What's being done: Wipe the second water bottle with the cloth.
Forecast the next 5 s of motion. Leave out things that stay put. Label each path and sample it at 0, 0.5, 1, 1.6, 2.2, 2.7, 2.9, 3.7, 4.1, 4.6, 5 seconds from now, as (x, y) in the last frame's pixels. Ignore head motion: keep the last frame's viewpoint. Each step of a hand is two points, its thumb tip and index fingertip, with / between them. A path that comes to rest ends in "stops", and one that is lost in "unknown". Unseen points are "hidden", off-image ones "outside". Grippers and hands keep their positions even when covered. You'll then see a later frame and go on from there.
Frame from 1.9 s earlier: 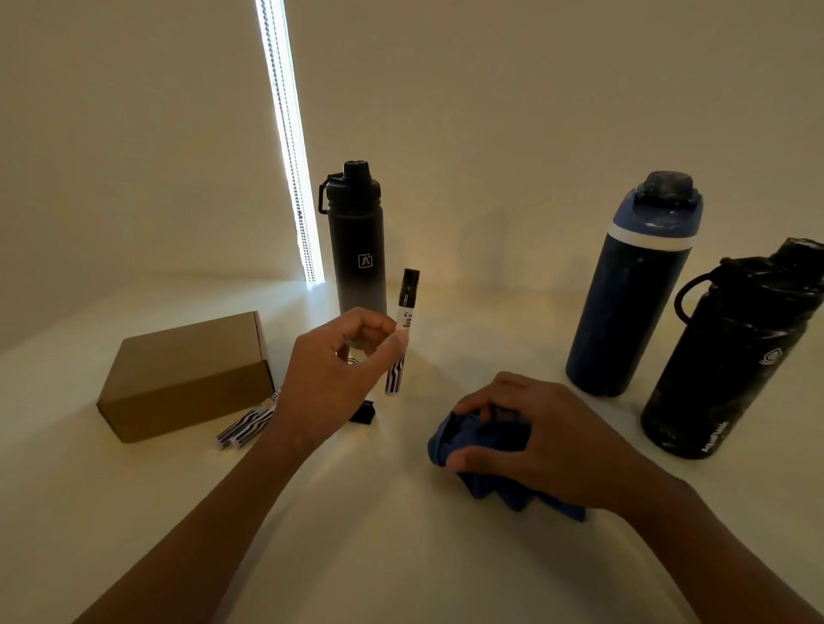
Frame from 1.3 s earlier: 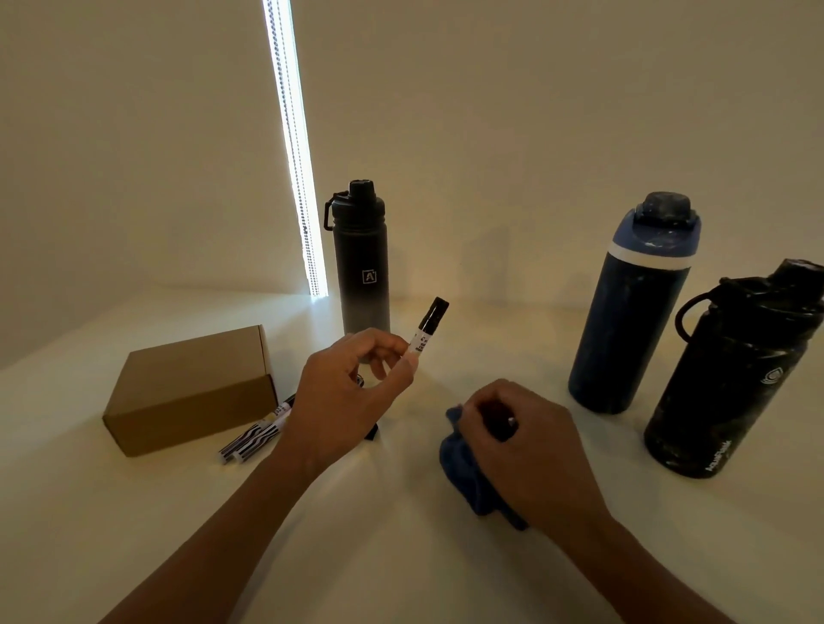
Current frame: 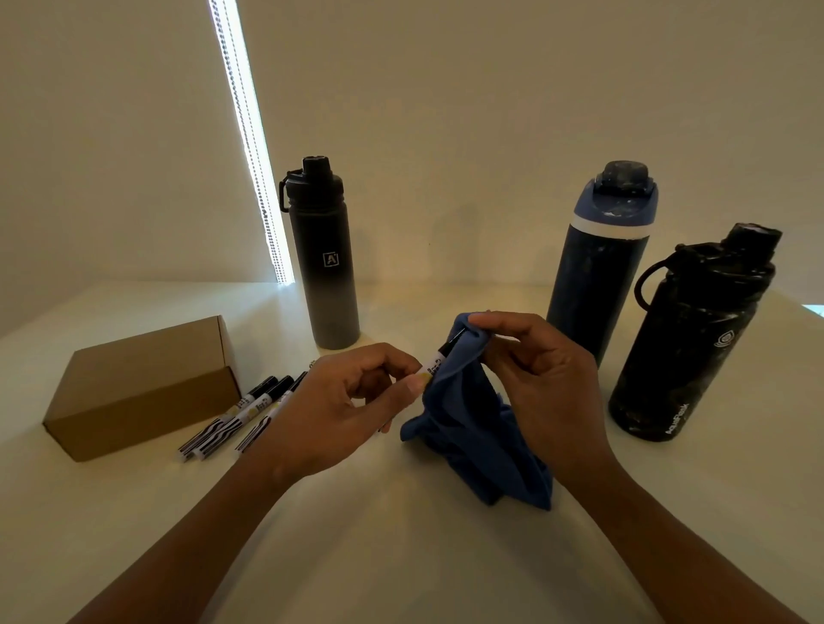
left hand: (413, 379)/(419, 379) (413, 380)/(412, 369) (421, 385)/(415, 367) (422, 389)/(415, 362) (425, 388)/(419, 365) (422, 394)/(418, 369) (429, 386)/(417, 348) (427, 386)/(421, 378) (431, 385)/(419, 374) (432, 392)/(419, 378) (429, 382)/(414, 365)
right hand: (489, 347)/(480, 322) (487, 348)/(483, 328) (479, 353)/(482, 330) (482, 350)/(490, 326) (489, 347)/(492, 328) (471, 358)/(480, 334) (486, 343)/(493, 329) (487, 341)/(502, 327) (488, 343)/(505, 327) (476, 351)/(500, 330) (511, 334)/(503, 324)

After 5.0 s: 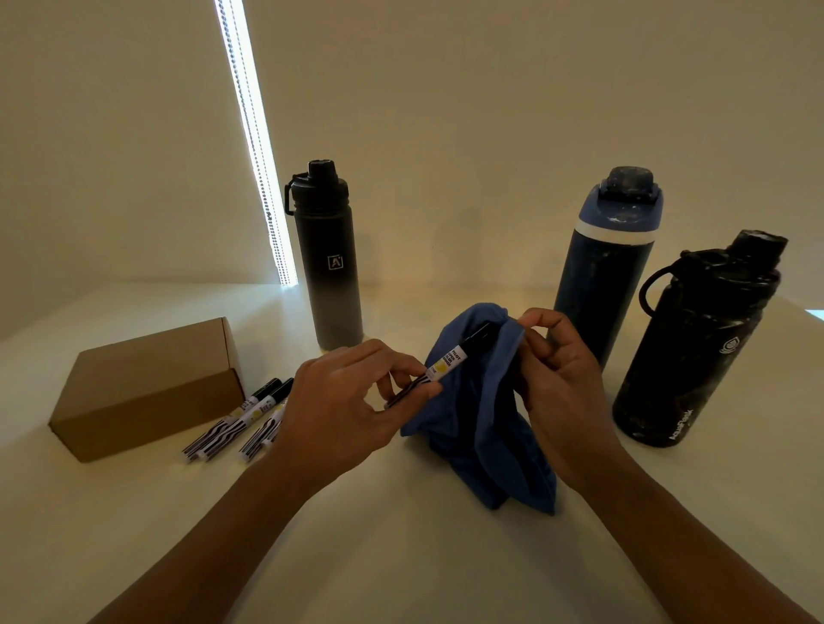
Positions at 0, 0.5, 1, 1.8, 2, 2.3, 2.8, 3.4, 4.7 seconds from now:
black-capped striped marker: (440, 367) (437, 374) (443, 370) (439, 371) (439, 373) (454, 369) (473, 356) (469, 350) (430, 374)
blue cloth: (482, 412) (480, 421) (482, 420) (481, 419) (480, 422) (483, 415) (483, 406) (476, 422) (441, 438)
left hand: (434, 386)/(418, 369) (434, 392)/(420, 376) (438, 391)/(423, 373) (433, 387)/(416, 373) (439, 396)/(414, 375) (436, 388)/(426, 385) (426, 375)/(423, 332) (392, 346)/(408, 324) (397, 345)/(392, 351)
right hand: (515, 338)/(507, 329) (490, 351)/(498, 328) (509, 339)/(507, 321) (500, 343)/(502, 325) (495, 344)/(501, 327) (510, 332)/(518, 315) (523, 327)/(524, 303) (487, 347)/(473, 325) (443, 386)/(425, 359)

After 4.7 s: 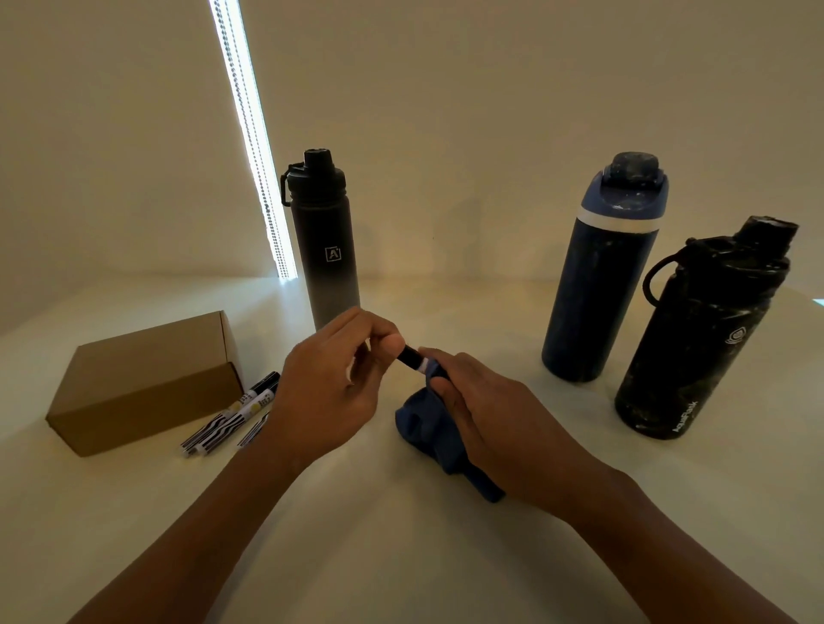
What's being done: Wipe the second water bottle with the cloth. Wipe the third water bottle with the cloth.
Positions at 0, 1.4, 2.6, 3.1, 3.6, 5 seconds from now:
black-capped striped marker: (429, 367) (394, 353) (298, 354) (317, 407) hidden (305, 402)
blue cloth: (440, 431) (464, 442) (458, 444) (467, 442) (472, 425) (510, 443)
left hand: (395, 337)/(390, 344) (341, 320)/(355, 319) (309, 323)/(309, 307) (326, 364)/(323, 347) (356, 327)/(352, 311) (602, 323)/(560, 286)
right hand: (441, 379)/(424, 352) (477, 379)/(433, 369) (446, 390)/(425, 377) (462, 381)/(444, 365) (473, 366)/(469, 322) (614, 436)/(625, 430)

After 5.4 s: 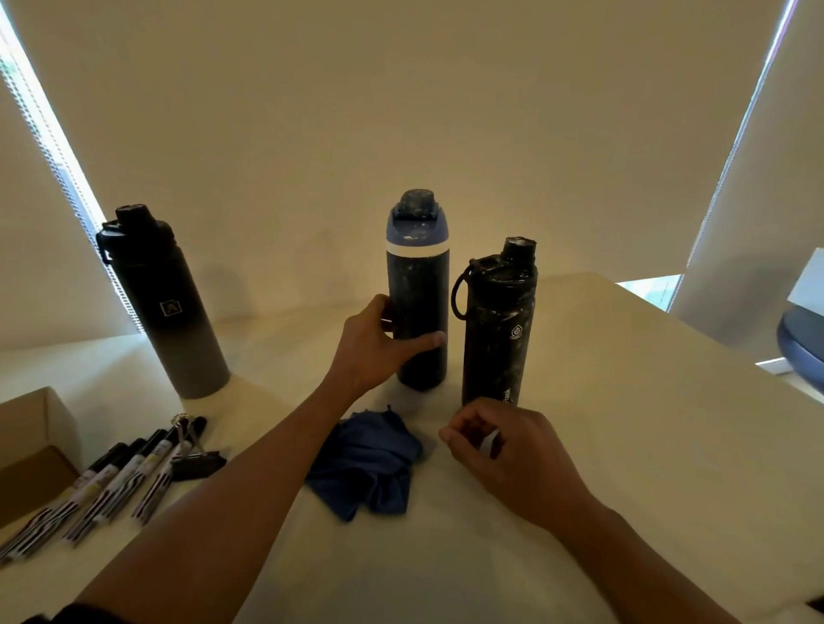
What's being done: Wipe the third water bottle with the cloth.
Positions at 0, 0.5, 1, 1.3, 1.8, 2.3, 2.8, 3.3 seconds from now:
blue cloth: (364, 461) (351, 463) (354, 438) (330, 435) (279, 449) (289, 442) (279, 449) (278, 447)
navy water bottle with blue lid and white band: (418, 291) (265, 281) (237, 316) (247, 322) (177, 309) (215, 308) (230, 296) (252, 308)
left hand: (440, 333)/(402, 305) (302, 328)/(260, 304) (254, 349)/(251, 330) (247, 352)/(266, 342) (163, 323)/(202, 320) (188, 320)/(236, 327) (185, 330)/(227, 323) (233, 330)/(268, 335)
right hand: (445, 436)/(456, 432) (383, 405)/(389, 404) (371, 338)/(369, 350) (346, 343)/(360, 321) (290, 409)/(269, 391) (255, 445)/(270, 393) (266, 456)/(259, 428) (269, 433)/(258, 414)

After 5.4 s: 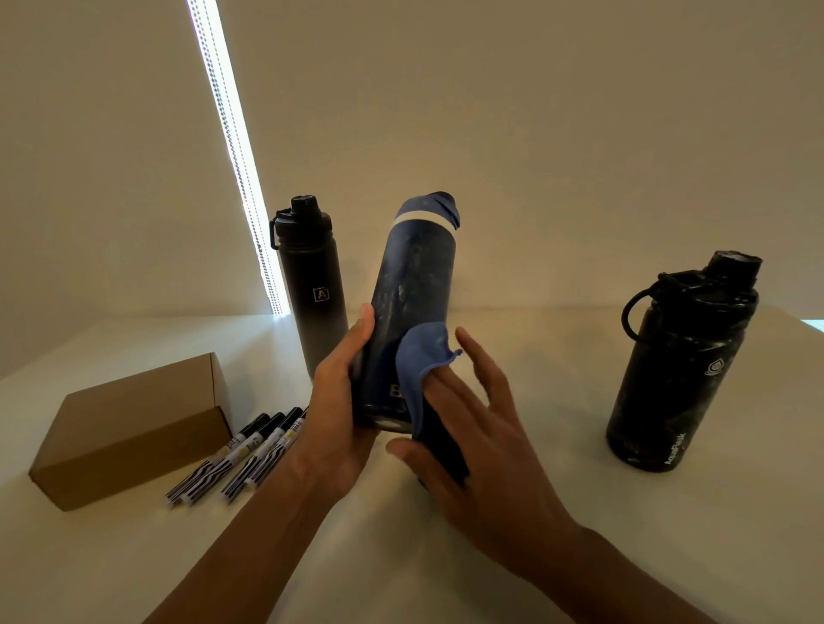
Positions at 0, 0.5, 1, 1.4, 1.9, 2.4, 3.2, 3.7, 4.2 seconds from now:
blue cloth: (431, 399) (461, 428) (479, 419) (428, 421) (506, 420) (407, 410) (499, 406) (398, 419) (508, 413)
navy water bottle with blue lid and white band: hidden (408, 310) (432, 331) (414, 323) (451, 349) (417, 321) (450, 336) (395, 298) (463, 337)
right hand: (398, 429)/(410, 370) (458, 416)/(462, 371) (509, 400)/(485, 318) (445, 487)/(403, 408) (546, 383)/(536, 299) (438, 539)/(385, 449) (526, 357)/(513, 289) (455, 562)/(399, 444) (532, 370)/(526, 296)

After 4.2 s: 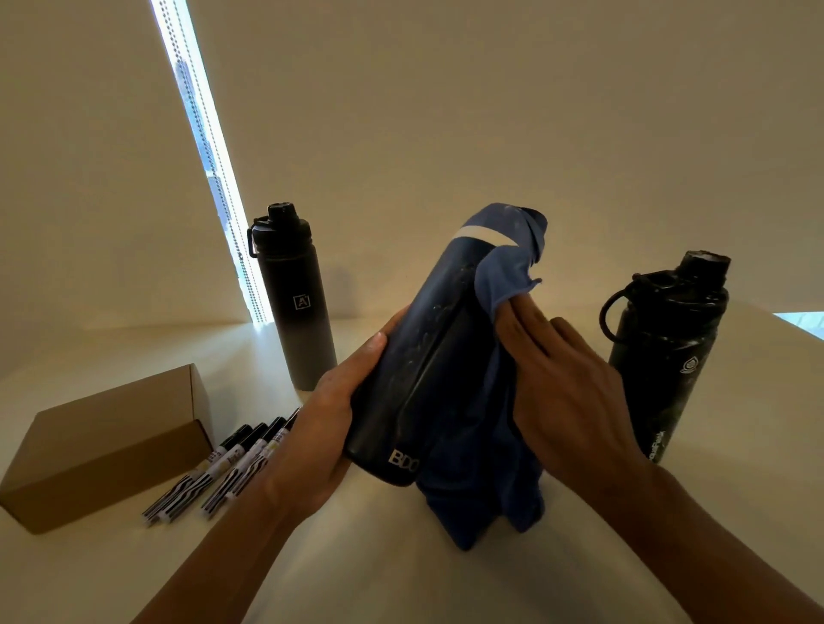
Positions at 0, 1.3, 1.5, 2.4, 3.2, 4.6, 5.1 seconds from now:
blue cloth: (489, 418) (416, 440) (457, 437) (382, 451) (409, 428) (372, 458) (494, 422)
navy water bottle with blue lid and white band: (442, 344) (390, 321) (418, 345) (385, 327) (403, 348) (385, 345) (432, 376)
left hand: (382, 350)/(409, 349) (330, 333)/(383, 338) (360, 356)/(392, 355) (343, 327)/(373, 335) (367, 333)/(387, 343) (348, 335)/(369, 348) (392, 346)/(418, 372)
right hand: (513, 374)/(504, 301) (441, 489)/(398, 430) (466, 433)/(450, 374) (436, 555)/(369, 478) (434, 498)/(370, 432) (423, 555)/(370, 472) (522, 356)/(495, 290)

